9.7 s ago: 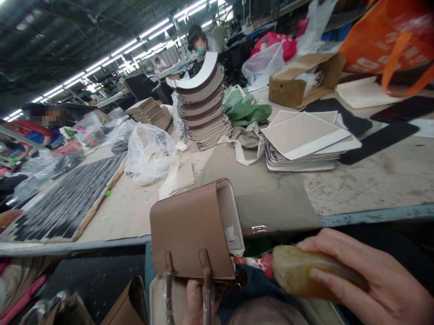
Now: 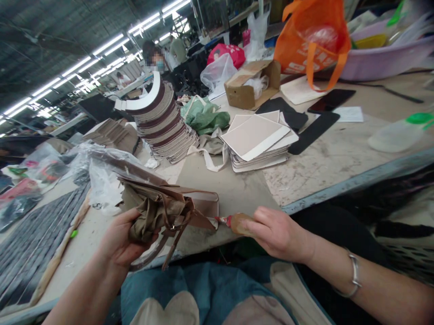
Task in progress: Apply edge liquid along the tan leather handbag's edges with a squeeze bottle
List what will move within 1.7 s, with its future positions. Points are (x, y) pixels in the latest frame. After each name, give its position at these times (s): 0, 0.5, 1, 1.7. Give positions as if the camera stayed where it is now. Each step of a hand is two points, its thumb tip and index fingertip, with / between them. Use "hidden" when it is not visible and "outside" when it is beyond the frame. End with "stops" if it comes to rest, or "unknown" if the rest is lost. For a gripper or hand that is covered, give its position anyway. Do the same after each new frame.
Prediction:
tan leather handbag: hidden hidden (172, 213) (176, 198)
amber squeeze bottle with red nozzle: (245, 225) (242, 233) (244, 219) (252, 211)
right hand: (254, 231)/(246, 230) (251, 239)/(244, 238) (253, 222)/(246, 221) (261, 218)/(254, 218)

